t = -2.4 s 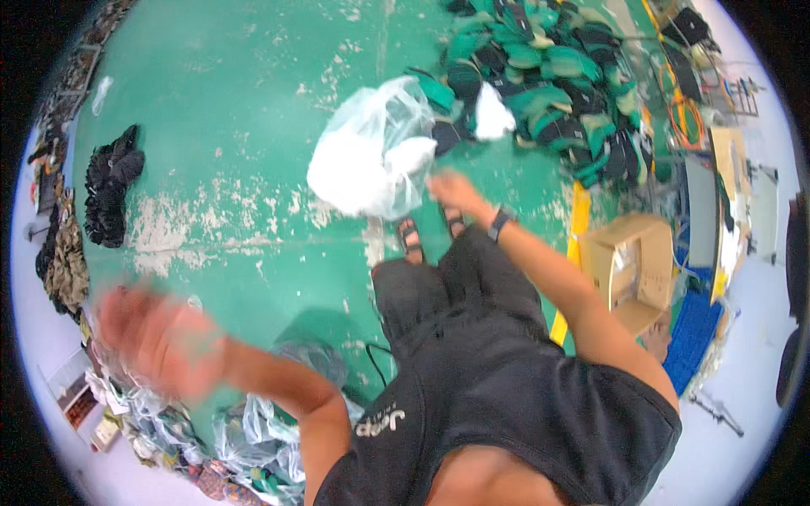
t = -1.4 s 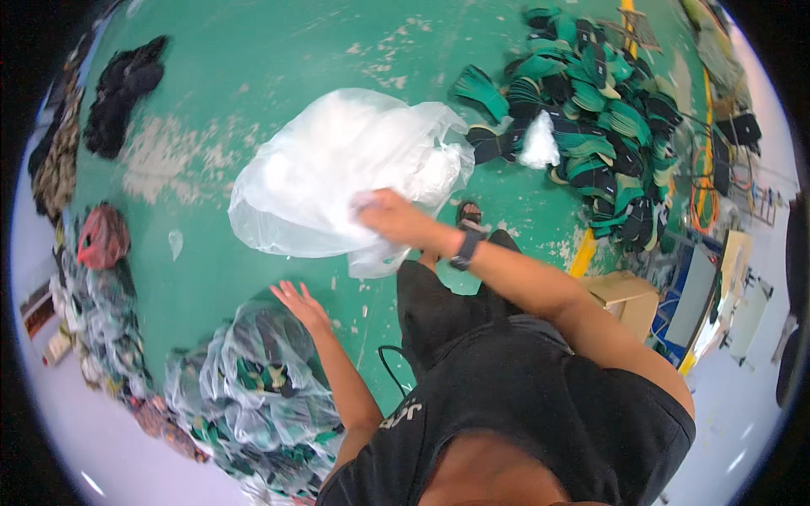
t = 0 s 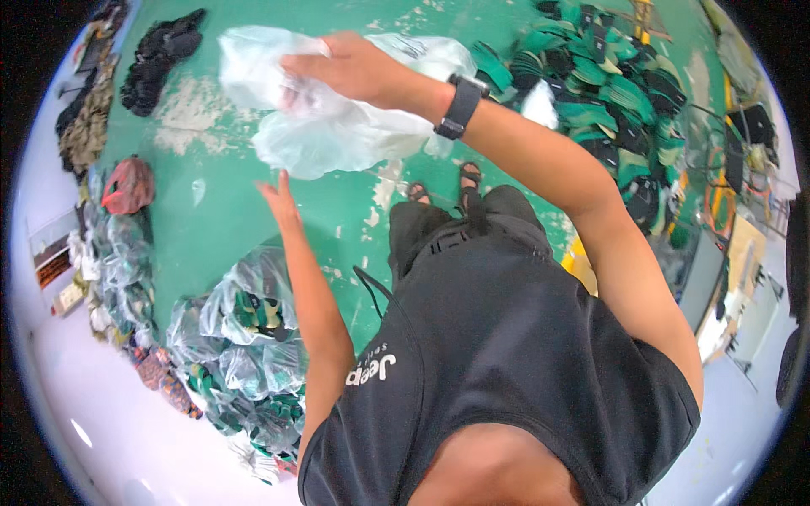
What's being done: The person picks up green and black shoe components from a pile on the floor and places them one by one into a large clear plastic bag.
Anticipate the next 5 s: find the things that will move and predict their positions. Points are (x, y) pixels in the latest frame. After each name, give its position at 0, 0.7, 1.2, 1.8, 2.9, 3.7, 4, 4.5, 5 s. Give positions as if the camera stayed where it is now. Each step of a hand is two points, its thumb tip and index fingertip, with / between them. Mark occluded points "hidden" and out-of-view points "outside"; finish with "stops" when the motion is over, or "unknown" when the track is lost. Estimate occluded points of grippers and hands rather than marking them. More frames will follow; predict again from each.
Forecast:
large clear plastic bag: (342, 108) (374, 125) (223, 165) (225, 222) (372, 258) (438, 304) (477, 322) (467, 272) (465, 256)
left hand: (279, 174)/(263, 178) (239, 122)/(242, 120) (71, 249)/(68, 253) (88, 291)/(78, 295) (339, 282)/(320, 271) (371, 373)/(368, 362) (439, 358)/(417, 342) (367, 291)/(365, 289) (416, 306)/(410, 302)
right hand: (291, 62)/(289, 78) outside (440, 91)/(481, 62) (313, 172)/(314, 174) (324, 253)/(330, 269) (471, 231)/(469, 224) (460, 293)/(460, 288) (535, 228)/(534, 224) (529, 231)/(523, 226)

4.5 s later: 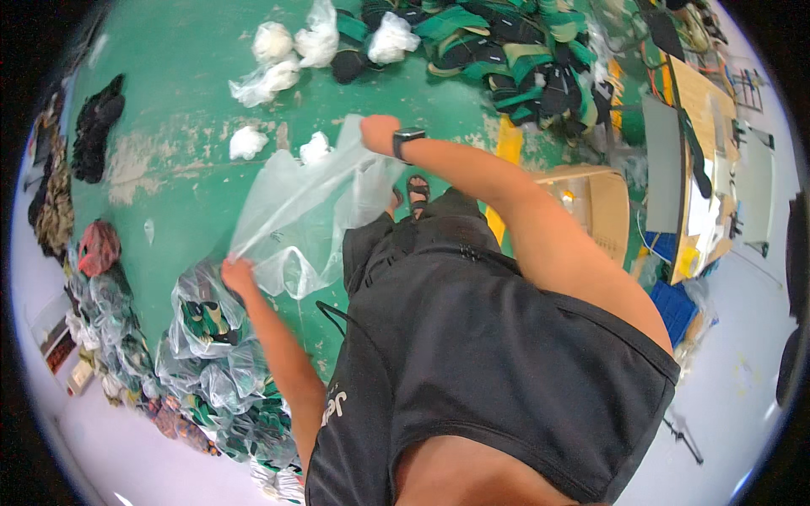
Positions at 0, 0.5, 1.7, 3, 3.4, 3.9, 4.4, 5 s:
large clear plastic bag: (310, 209) (277, 189) (385, 111) (423, 83) (410, 114) (373, 143) (395, 168) (392, 163)
green and black insole bundle: hidden hidden (463, 45) (457, 112) (435, 131) (359, 144) stops
green and black insole bundle: (353, 62) (353, 62) (353, 62) (353, 62) (353, 62) (353, 62) (355, 70) (355, 85)
left hand: (241, 260)/(241, 260) (264, 256)/(259, 254) (398, 156)/(395, 163) (432, 125)/(428, 129) (411, 166)/(408, 162) (383, 187)/(372, 192) (411, 205)/(426, 215) (411, 205)/(421, 213)
right hand: (365, 136)/(367, 133) (348, 139)/(342, 137) (445, 27)/(430, 20) (439, 76)/(432, 67) (404, 127)/(388, 104) (358, 53)/(362, 52) (362, 69)/(367, 58) (369, 84)/(350, 71)

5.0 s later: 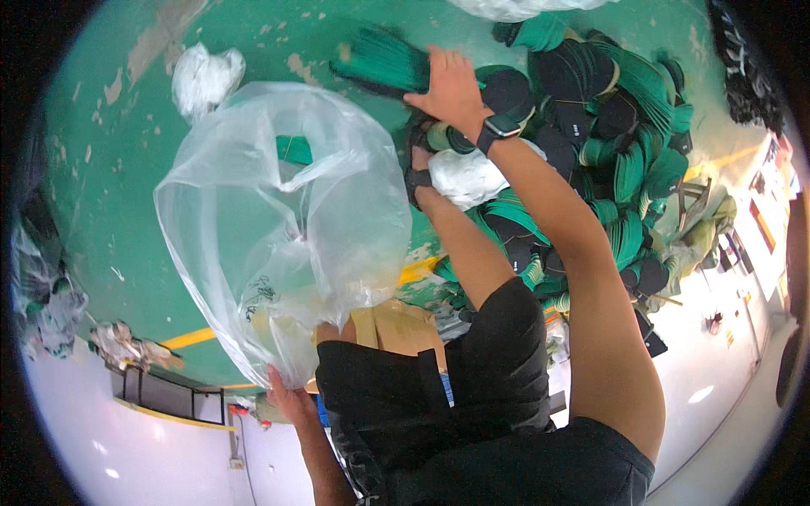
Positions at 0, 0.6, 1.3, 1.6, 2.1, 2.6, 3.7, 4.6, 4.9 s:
large clear plastic bag: (285, 221) (296, 218) (280, 271) (300, 261) (280, 228) (286, 238) (291, 237) (273, 266) (263, 283)
green and black insole bundle: (399, 70) (413, 49) (365, 296) (283, 228) (274, 194) stops
green and black insole bundle: (494, 101) (494, 101) (494, 101) (494, 101) (473, 110) (430, 174) (267, 235) stops
green and black insole bundle: (567, 82) (567, 82) (567, 82) (567, 82) (567, 82) (567, 82) (563, 81) (340, 304) (267, 317)
left hand: (268, 373)/(269, 364) (288, 369)/(279, 360) (290, 397)/(270, 376) (295, 386)/(267, 365) (300, 398)/(273, 385) (302, 399)/(291, 389) (297, 401)/(286, 403) (276, 410)/(274, 402) (316, 412)/(307, 400)
right hand: (410, 98)/(431, 45) (394, 80)/(434, 30) (350, 334)/(355, 285) (289, 282)/(289, 217) (481, 102)/(469, 112) (430, 195)/(433, 163) (521, 41)/(583, 35) (366, 325)/(365, 257) (269, 342)/(269, 281)

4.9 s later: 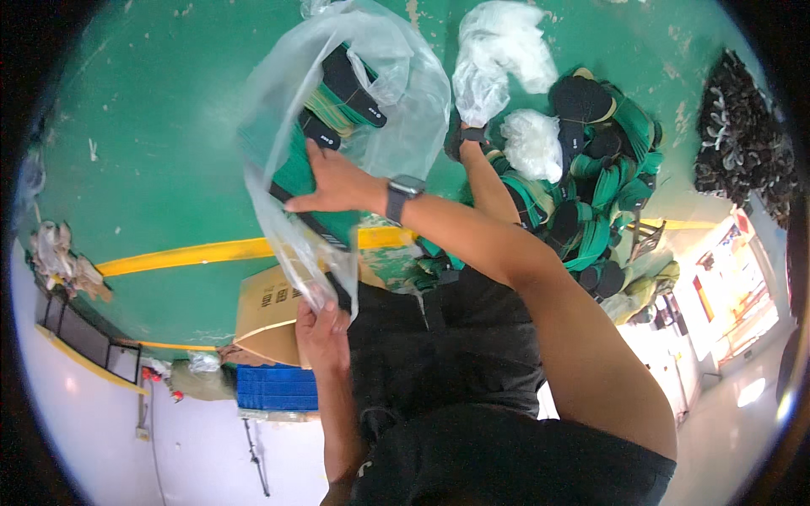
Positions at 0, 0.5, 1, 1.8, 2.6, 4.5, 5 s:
large clear plastic bag: (339, 133) (329, 155) (551, 157) (423, 67) (437, 104) (486, 85) (521, 140)
green and black insole bundle: (304, 183) (298, 102) hidden hidden hidden hidden hidden
green and black insole bundle: (580, 104) (580, 104) (580, 104) (587, 108) (567, 85) (567, 85) hidden
green and black insole bundle: hidden hidden (657, 145) (657, 145) (592, 102) (470, 15) (470, 15)
green and black insole bundle: hidden hidden hidden hidden hidden (633, 132) (533, 174)
left hand: (329, 303)/(318, 290) (256, 318)/(268, 300) (264, 346)/(255, 309) (398, 293)/(378, 285) (391, 313)/(399, 331) (485, 251)/(495, 266) (472, 287)/(465, 238)
right hand: (296, 210)/(317, 153) (377, 121)/(373, 117) (678, 119)/(675, 105) (544, 118)/(569, 112) (566, 109)/(582, 105) (635, 126)/(646, 111) (549, 170)/(552, 141)

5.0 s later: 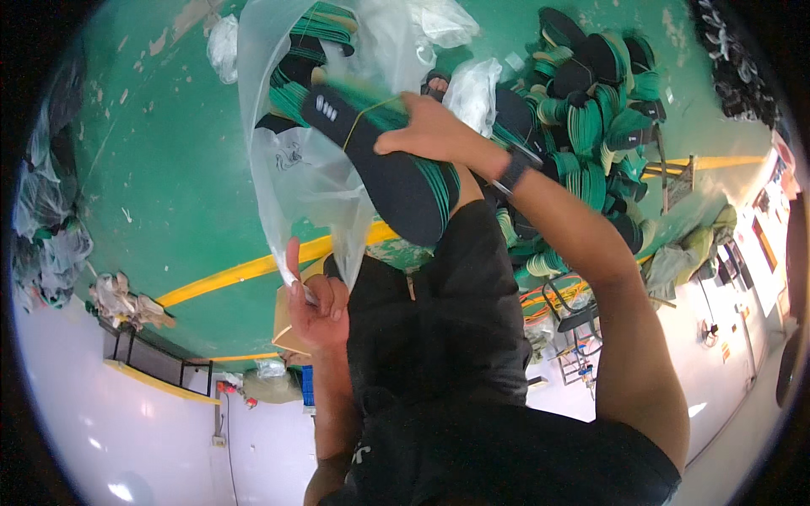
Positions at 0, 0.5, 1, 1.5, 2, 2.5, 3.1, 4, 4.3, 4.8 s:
large clear plastic bag: (323, 139) (326, 122) (357, 88) (362, 82) (362, 75) (357, 62) (335, 67) (301, 122) (310, 114) (372, 122)
green and black insole bundle: (380, 154) (291, 97) hidden hidden hidden hidden hidden hidden hidden hidden
green and black insole bundle: hidden (626, 135) (626, 135) (608, 138) (602, 115) (537, 14) (459, 15) (338, 71) stops
left hand: (290, 282)/(297, 242) (289, 293)/(305, 268) (329, 247)/(336, 246) (336, 230)/(341, 232) (342, 236)/(346, 235) (349, 201)/(355, 200) (333, 214)/(350, 223) (268, 290)/(277, 251) (277, 292)/(297, 262) (173, 371)/(181, 337)
right hand: (382, 145)/(406, 107) (302, 144)/(329, 120) (565, 146)/(560, 150) (629, 124)/(614, 123) (601, 105)/(624, 134) (541, 20)/(588, 16) (462, 0)/outside (338, 113)/(302, 83) outside outside

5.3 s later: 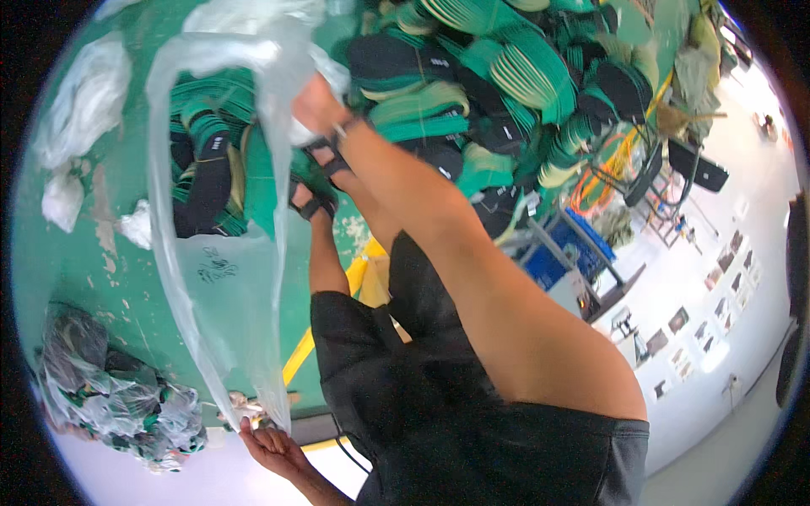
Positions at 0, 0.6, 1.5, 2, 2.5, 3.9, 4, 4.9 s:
large clear plastic bag: (225, 209) (231, 216) (220, 318) (231, 267) (223, 220) (261, 201) (251, 218) (235, 265)
green and black insole bundle: (418, 111) (413, 127) (288, 258) (174, 237) (231, 210) stops
green and black insole bundle: (525, 70) (525, 70) (525, 70) (525, 70) (513, 71) (339, 256) (339, 256) hidden
green and black insole bundle: hidden hidden hidden hidden hidden (527, 94) (513, 90) (323, 325)
left hand: (242, 431)/(245, 414) (251, 414)/(269, 411) (243, 416)/(230, 385) (264, 404)/(260, 375) (257, 389)/(274, 395) (291, 382)/(283, 362) (294, 379)/(286, 360) (278, 403)/(267, 376)
right hand: (311, 74)/(294, 75) (424, 141)/(413, 96) (318, 272)/(266, 254) (178, 237)/(145, 216) (514, 104)/(559, 82) (423, 160)/(442, 132) (450, 131)/(480, 100) (354, 296)/(281, 287)

